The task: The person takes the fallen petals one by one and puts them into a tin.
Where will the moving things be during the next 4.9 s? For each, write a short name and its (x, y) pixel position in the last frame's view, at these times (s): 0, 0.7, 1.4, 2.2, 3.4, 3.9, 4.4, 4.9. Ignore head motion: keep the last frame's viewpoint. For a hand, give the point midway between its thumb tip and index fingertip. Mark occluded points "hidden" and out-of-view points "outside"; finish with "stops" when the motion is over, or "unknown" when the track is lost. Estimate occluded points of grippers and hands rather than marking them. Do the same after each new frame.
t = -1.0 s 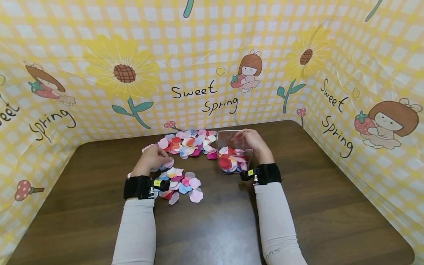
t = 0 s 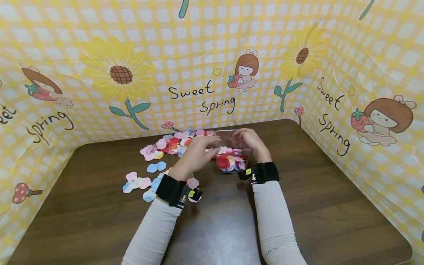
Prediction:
pink petal: (223, 151) (230, 158) stops
light blue petal: (152, 169) (152, 169) (173, 162) (209, 138) (233, 164) stops
light blue petal: (161, 166) (161, 166) (181, 161) hidden (183, 162) (182, 162) (181, 151) (201, 139)
left hand: (212, 144) (151, 155) (165, 163) (198, 136) (173, 159) (175, 161) (175, 148) (194, 140)

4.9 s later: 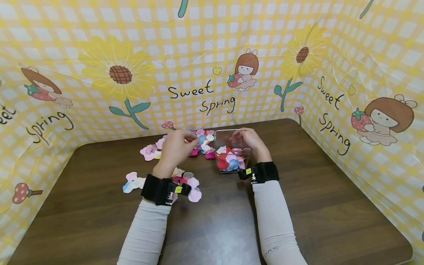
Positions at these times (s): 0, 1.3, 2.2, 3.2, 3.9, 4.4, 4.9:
light blue petal: (201, 139) (242, 155) stops
pale lilac petal: hidden (179, 150) (182, 152) (212, 133) (222, 149) stops
left hand: (193, 140) (176, 150) (179, 152) (203, 134) (191, 134) (181, 150) (183, 155)

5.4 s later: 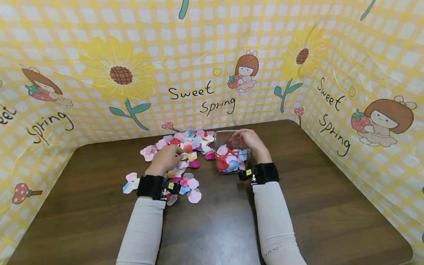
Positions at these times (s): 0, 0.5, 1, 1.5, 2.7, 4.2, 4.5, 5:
cream white petal: (184, 156) (194, 143) (219, 142) (228, 151) stops
light pink petal: hidden hidden hidden hidden (182, 164) (182, 164) (182, 164) (181, 154)
left hand: (179, 155) (186, 142) (210, 143) (205, 137) (173, 159) (176, 161) (177, 165) (175, 155)

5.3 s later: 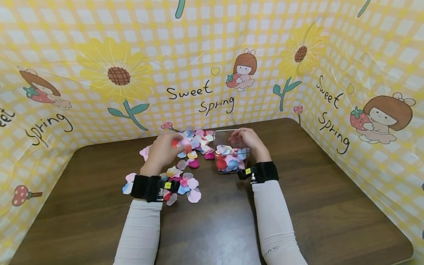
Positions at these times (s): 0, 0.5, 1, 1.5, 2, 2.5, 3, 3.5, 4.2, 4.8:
light pink petal: (184, 141) (218, 140) (222, 149) (222, 149) (222, 149) (222, 149) hidden hidden hidden hidden
light pink petal: hidden hidden (182, 165) (182, 165) (180, 155) (192, 142) (211, 139) (222, 148) stops
left hand: (179, 142) (209, 138) (187, 139) (175, 162) (175, 157) (190, 144) (207, 141) (212, 141) (187, 159) (187, 162)

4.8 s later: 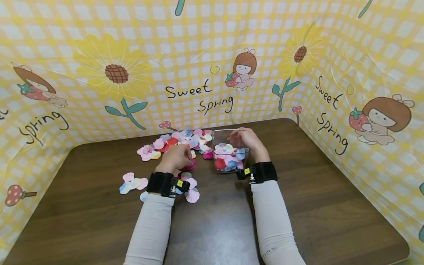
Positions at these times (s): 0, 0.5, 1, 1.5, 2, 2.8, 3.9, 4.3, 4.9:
magenta petal: (190, 166) (194, 147) (218, 138) (221, 145) stops
pale pink petal: hidden (188, 162) (188, 162) (188, 162) (188, 162) (190, 166) (198, 136) (215, 139) (229, 150)
yellow and white petal: (192, 155) (192, 155) (192, 155) (192, 155) (192, 155) (190, 158) (195, 168) stops
left hand: (185, 161) (187, 149) (211, 139) (190, 136) (180, 160) (181, 165) (188, 137) (207, 136) (190, 164)

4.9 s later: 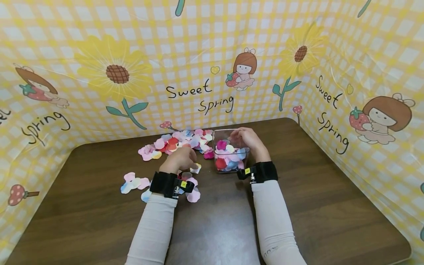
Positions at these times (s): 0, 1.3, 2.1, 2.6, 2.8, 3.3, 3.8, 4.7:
yellow and white petal: (196, 168) (209, 140) (239, 155) stops
orange-red petal: (186, 148) (186, 148) (186, 148) (186, 148) (186, 148) (187, 148) (209, 134) (233, 152)
left hand: (190, 164) (203, 141) (175, 129) (177, 146) (180, 151) (180, 147) (204, 133) (166, 158)

